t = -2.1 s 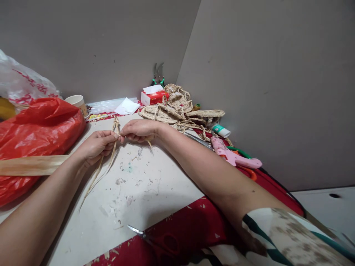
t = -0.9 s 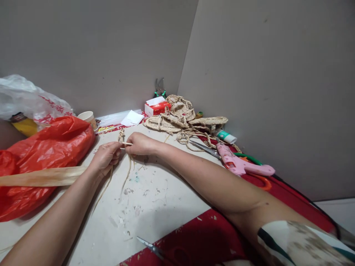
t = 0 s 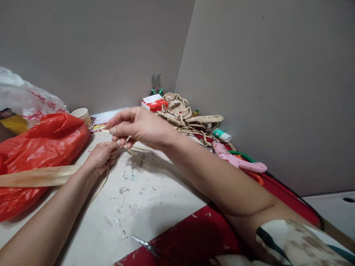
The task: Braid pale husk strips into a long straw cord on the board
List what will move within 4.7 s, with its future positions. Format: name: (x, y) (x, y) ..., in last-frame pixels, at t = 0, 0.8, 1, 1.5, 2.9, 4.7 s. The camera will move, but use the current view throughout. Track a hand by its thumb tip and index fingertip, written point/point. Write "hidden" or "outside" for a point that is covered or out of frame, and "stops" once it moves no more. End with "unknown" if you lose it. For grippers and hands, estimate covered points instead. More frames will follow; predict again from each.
braided straw cord with loose strands: (123, 149) (119, 141) (119, 142) (121, 144) (116, 153) (120, 147)
left hand: (123, 144)/(118, 150) (122, 144)/(115, 149) (122, 145)/(117, 148) (122, 145)/(115, 149) (123, 148)/(118, 149) (122, 154)/(117, 156)
right hand: (114, 131)/(113, 131) (123, 144)/(125, 144) (122, 143)/(125, 144) (125, 145)/(127, 149) (115, 135)/(122, 142) (121, 148)/(124, 153)

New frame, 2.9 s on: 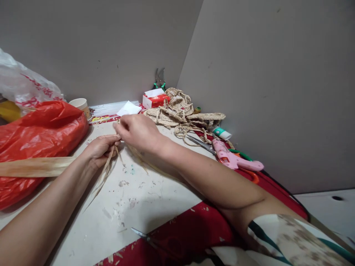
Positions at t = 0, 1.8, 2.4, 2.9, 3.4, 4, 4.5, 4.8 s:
braided straw cord with loose strands: (116, 146) (120, 140) (120, 138) (121, 137) stops
left hand: (123, 141)/(118, 142) (122, 147)/(117, 149) (119, 140)/(118, 141) (124, 141)/(123, 144) (123, 137)/(124, 144) (129, 142)/(124, 147) (127, 140)/(121, 145) (126, 137)/(119, 144)
right hand: (115, 127)/(123, 134) (121, 141)/(124, 147) (119, 139)/(125, 140) (120, 140)/(127, 141) (124, 139)/(129, 141) (123, 143)/(127, 150) (123, 160)/(125, 164) (121, 127)/(130, 135)

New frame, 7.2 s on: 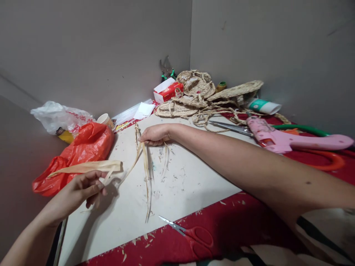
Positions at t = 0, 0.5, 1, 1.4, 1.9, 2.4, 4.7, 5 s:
thin pale husk strip: (103, 185) (126, 198) (132, 180) (133, 168) (139, 152) (135, 177) hidden hidden
left hand: (105, 184)/(107, 182) (122, 183)/(122, 183) (133, 182)/(130, 189) (143, 152)/(139, 153) (145, 145)/(143, 145) (142, 144)/(137, 149) (134, 142)/(124, 131) (140, 147)/(136, 136)
right hand: (140, 141)/(147, 143) (140, 141)/(147, 142) (140, 141)/(148, 142) (139, 140)/(148, 141) (141, 142)/(148, 141) (136, 143)/(147, 142) (134, 144)/(140, 147) (132, 142)/(140, 146)

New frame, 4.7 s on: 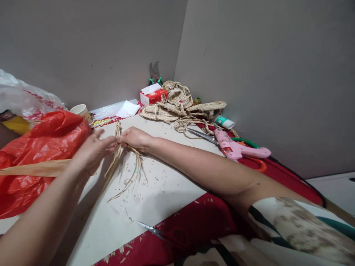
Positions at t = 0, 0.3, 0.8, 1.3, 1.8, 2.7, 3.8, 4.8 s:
left hand: (117, 140)/(105, 126) (122, 146)/(117, 134) (118, 146)/(120, 146) (119, 141)/(117, 148) (122, 144)/(119, 149) (125, 145)/(124, 148) (123, 145)/(118, 147) (128, 147)/(125, 153)
right hand: (114, 142)/(122, 146) (113, 140)/(123, 145) (113, 143)/(121, 143) (120, 146)/(122, 144) (121, 147)/(120, 145) (129, 143)/(133, 144) (111, 156)/(118, 161) (123, 146)/(131, 147)

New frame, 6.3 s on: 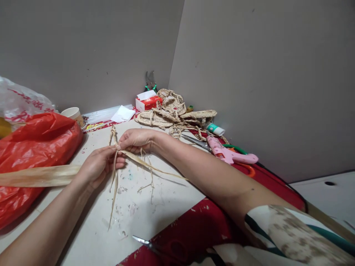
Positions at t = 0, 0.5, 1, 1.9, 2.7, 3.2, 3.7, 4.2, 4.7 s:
left hand: (118, 150)/(120, 150) (122, 154)/(118, 159) (124, 152)/(119, 159) (123, 153)/(117, 160) (123, 153)/(120, 158) (121, 157)/(117, 164) (121, 168)/(122, 168) (110, 146)/(109, 147) (123, 151)/(118, 159)
right hand: (117, 151)/(124, 150) (125, 156)/(128, 155) (126, 153)/(128, 155) (123, 177)/(123, 182) (111, 154)/(124, 156) (119, 155)/(124, 156) (115, 157)/(120, 158) (117, 155)/(118, 158) (119, 156)/(123, 159)

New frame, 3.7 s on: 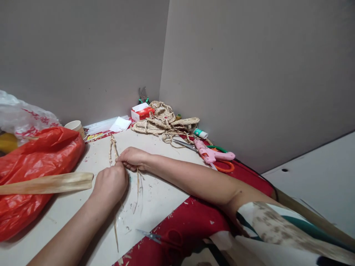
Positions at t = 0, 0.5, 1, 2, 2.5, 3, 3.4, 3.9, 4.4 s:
left hand: (123, 172)/(124, 172) (113, 153)/(111, 153) (124, 156)/(120, 164) (126, 156)/(120, 166) (125, 158)/(119, 165) (123, 156)/(114, 167) (124, 158)/(115, 167) (123, 157)/(116, 165) (123, 157)/(121, 163)
right hand: (117, 163)/(122, 163) (119, 161)/(120, 163) (121, 162)/(124, 164) (124, 163)/(125, 165) (122, 160)/(126, 168) (124, 166)/(123, 168) (120, 174)/(123, 175) (117, 160)/(125, 158) (126, 158)/(126, 160)

